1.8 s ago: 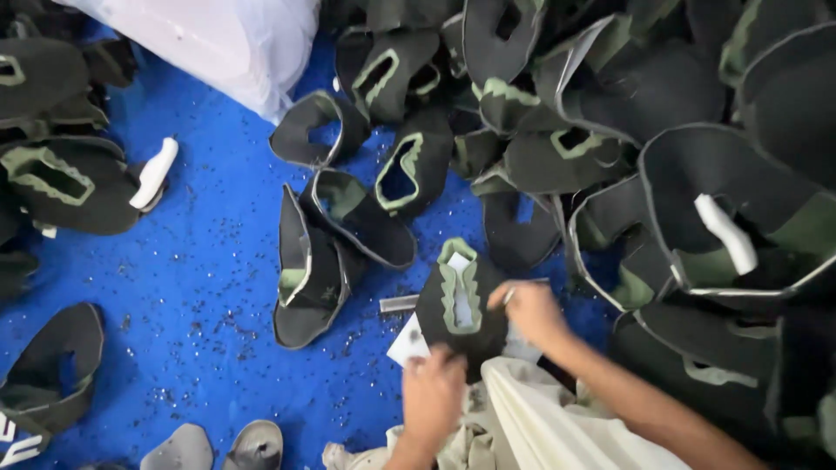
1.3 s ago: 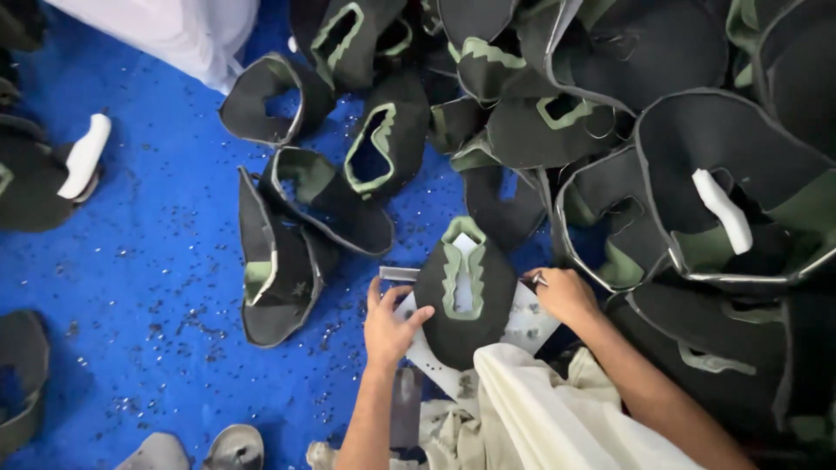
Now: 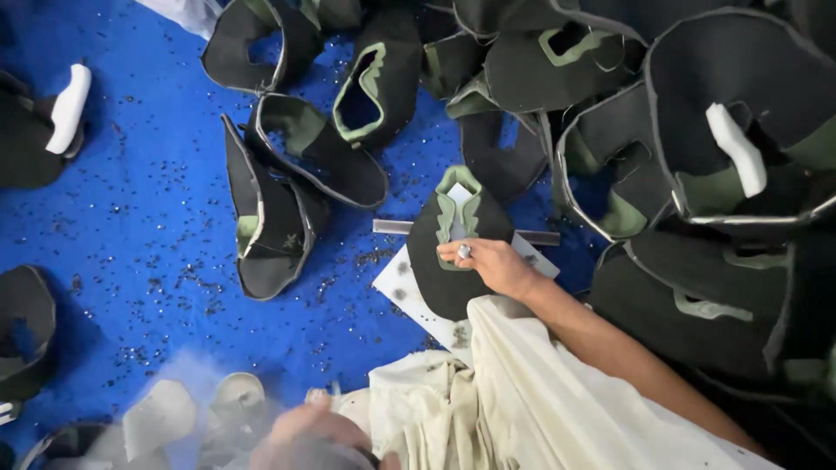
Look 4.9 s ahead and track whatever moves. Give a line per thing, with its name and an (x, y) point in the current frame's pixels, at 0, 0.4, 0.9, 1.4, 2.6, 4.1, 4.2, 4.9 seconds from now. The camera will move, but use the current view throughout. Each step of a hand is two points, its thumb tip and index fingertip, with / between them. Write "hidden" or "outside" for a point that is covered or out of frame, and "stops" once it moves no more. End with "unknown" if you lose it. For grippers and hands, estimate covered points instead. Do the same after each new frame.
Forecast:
flat metal bar with wrapped handle: (294, 437) (418, 317) (387, 417) (311, 435) (383, 294) (411, 314) (376, 332) (341, 330)
small metal hole punch: (464, 253) (486, 220) (463, 242) (469, 208) (477, 175) (448, 237) (442, 219) (445, 209)
left hand: (398, 431)/(351, 397) (439, 375)/(417, 360) (455, 394)/(417, 382) (436, 398)/(375, 393) (423, 351)/(397, 347) (430, 369)/(401, 357) (416, 393)/(387, 391) (406, 383)/(369, 377)
right hand: (461, 256)/(446, 248) (476, 228)/(466, 235) (460, 241)/(445, 235) (462, 219)/(457, 220) (475, 167)/(468, 174) (439, 234)/(437, 239) (438, 214)/(436, 223) (443, 199)/(436, 207)

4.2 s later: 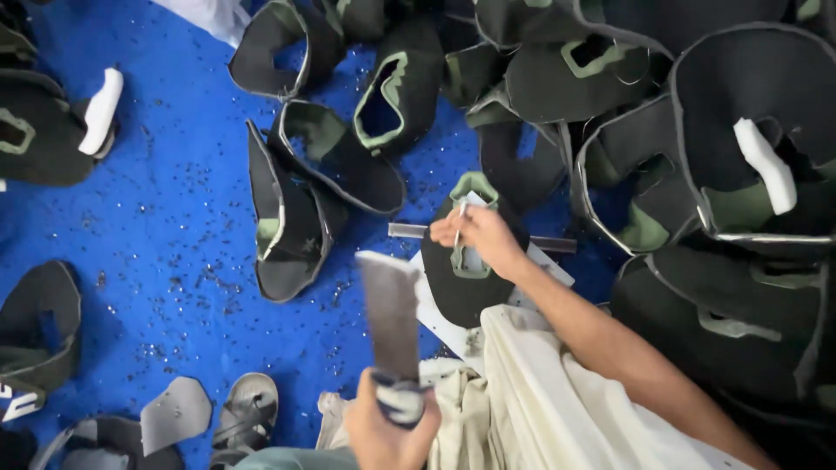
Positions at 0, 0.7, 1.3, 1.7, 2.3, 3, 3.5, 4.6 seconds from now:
black shoe upper with green trim: (472, 256) (470, 256) (468, 254) (477, 253) (476, 251) (405, 76) hidden hidden
black shoe upper with green trim: (282, 204) (282, 204) (282, 204) (282, 204) (282, 204) (282, 204) (291, 237) (460, 203)
flat metal bar with wrapped handle: (393, 333) (361, 331) (383, 310) (434, 277) (441, 233) (423, 307) (411, 356) (411, 356)
small metal hole punch: (460, 222) (463, 211) (465, 198) (467, 206) (509, 195) (555, 184) (514, 200) hidden
left hand: (431, 396)/(402, 393) (423, 386)/(386, 378) (428, 368)/(399, 361) (449, 335)/(422, 314) (450, 305)/(419, 279) (380, 130)/(357, 121) (374, 250)/(351, 258) (464, 260)/(439, 222)
right hand: (456, 217)/(453, 225) (461, 201)/(454, 210) (465, 181)/(457, 189) (458, 198)/(451, 200) (456, 202)/(448, 190) (538, 185)/(524, 171) (507, 209)/(485, 212) (493, 205)/(492, 194)

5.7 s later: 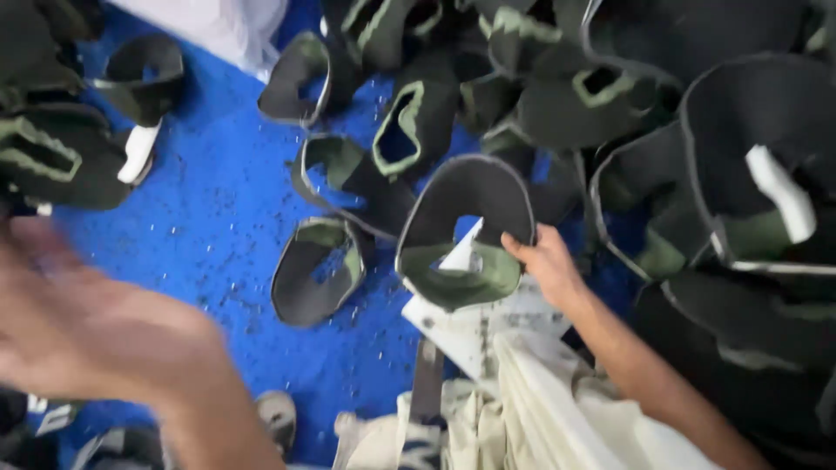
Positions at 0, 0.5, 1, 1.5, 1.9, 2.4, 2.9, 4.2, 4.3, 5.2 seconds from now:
black shoe upper with green trim: (465, 232) (486, 213) (487, 277) (483, 278) (480, 276) (480, 267) (481, 280) (478, 284) (480, 279) (486, 284)
flat metal bar with wrapped handle: (426, 392) (426, 392) (426, 392) (425, 393) (393, 379) (461, 339) (416, 462) (394, 457) (467, 308) (456, 320)
small metal hole punch: hidden (527, 199) (514, 319) (495, 264) (491, 274) (514, 255) (496, 274) (499, 239) (492, 255) (516, 225)
left hand: (188, 254)/(165, 221) (464, 242)/(467, 212) (472, 369)/(489, 328) (440, 458)/(396, 404) (416, 462)/(369, 406) (473, 407)/(440, 381) (486, 413)/(442, 393) (465, 411)/(422, 399) (471, 369)/(445, 355) (472, 381)/(449, 358)
right hand: (504, 239)/(501, 241) (527, 201)/(505, 178) (537, 328)/(506, 296) (489, 271)/(486, 272) (487, 281)/(479, 275) (503, 259)/(495, 259) (489, 274)/(476, 263) (490, 247)/(483, 241) (494, 255)/(482, 242) (513, 220)/(503, 219)

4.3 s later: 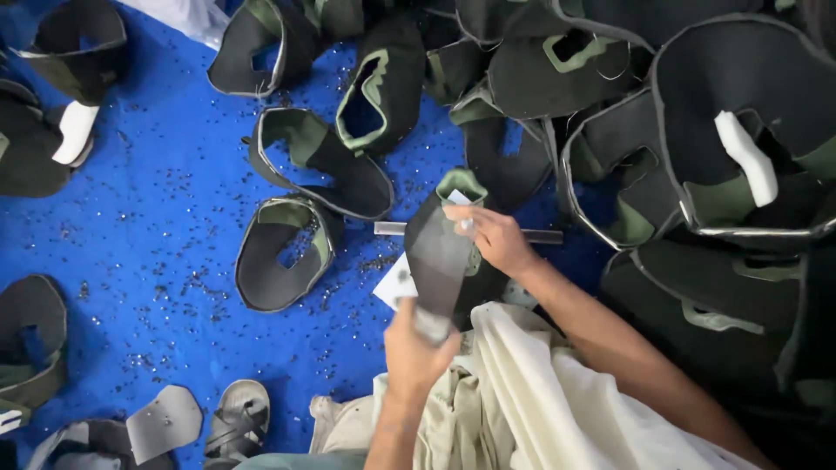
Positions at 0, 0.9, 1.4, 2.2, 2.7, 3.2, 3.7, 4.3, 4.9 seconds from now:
flat metal bar with wrapped handle: (440, 281) (430, 293) (262, 462) (367, 455) (329, 338) (408, 308) (428, 258) (372, 359) hidden
small metal hole punch: (466, 226) (490, 194) (442, 233) (445, 227) (449, 209) (468, 184) (460, 195) (449, 209) (516, 201)
left hand: (448, 342)/(421, 329) (450, 354)/(426, 333) (383, 439)/(359, 425) (390, 455)/(360, 434) (404, 385)/(365, 379) (431, 367)/(409, 358) (435, 333)/(407, 315) (430, 317)/(405, 311) (435, 263)/(406, 251)
right hand: (468, 226)/(455, 213) (486, 189)/(477, 189) (438, 242)/(433, 246) (438, 238)/(431, 235) (444, 208)/(441, 212) (453, 196)/(449, 205) (441, 212)/(434, 206) (444, 208)/(437, 199) (513, 209)/(505, 196)

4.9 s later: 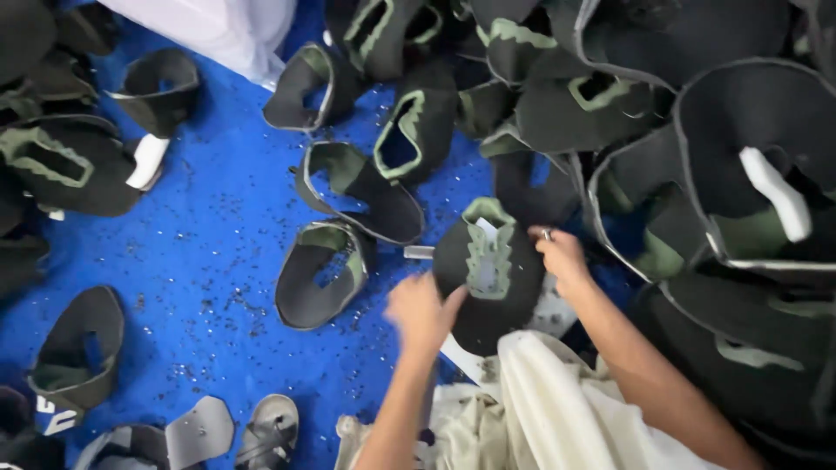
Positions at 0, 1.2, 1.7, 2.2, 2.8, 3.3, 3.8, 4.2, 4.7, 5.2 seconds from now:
black shoe upper with green trim: (487, 277) (482, 252) (484, 283) stops
black shoe upper with green trim: (359, 192) (482, 251) (484, 283) stops
flat metal bar with wrapped handle: hidden (424, 391) (426, 387) (427, 385) (396, 357) (463, 352) (416, 464) (423, 346) (468, 327) outside
small metal hole punch: (545, 235) hidden (527, 324) (504, 257) (495, 276) (519, 254) (496, 282) (500, 247) (499, 262) (497, 230)
left hand: (464, 293)/(436, 280) (447, 250)/(442, 231) (473, 363)/(487, 313) (442, 445)/(409, 390) (441, 454)/(386, 393) (479, 413)/(451, 404) (468, 409)/(452, 387) (459, 409)/(433, 402) (481, 386)/(457, 371) (463, 462)/(405, 439)
right hand: (541, 243)/(534, 230) (519, 259)/(507, 233) (538, 328)/(509, 298) (497, 267)/(487, 263) (489, 285)/(482, 282) (506, 271)/(508, 285) (491, 283)/(476, 271) (498, 241)/(490, 247) (500, 268)/(483, 257) (492, 233)/(485, 237)

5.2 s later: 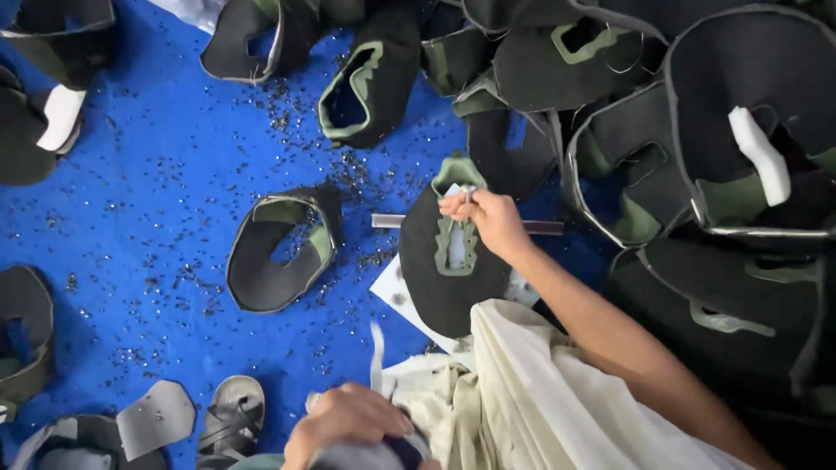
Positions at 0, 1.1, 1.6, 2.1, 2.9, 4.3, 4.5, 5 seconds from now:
flat metal bar with wrapped handle: (372, 454) (383, 369) (430, 261) (415, 286) (378, 345) (361, 324) (373, 451) (357, 316)
small metal hole punch: (468, 198) (461, 211) (460, 212) (489, 178) (438, 238) (444, 205) (443, 211) (447, 197)
left hand: (435, 447)/(373, 428) (440, 345)/(403, 328) (444, 321)/(417, 303) unknown
right hand: (462, 202)/(455, 206) (458, 213)/(447, 206) (458, 212)/(446, 197) (494, 171)/(481, 183) (431, 243)/(430, 249) (440, 202)/(434, 207) (435, 218)/(430, 220) (441, 192)/(439, 198)

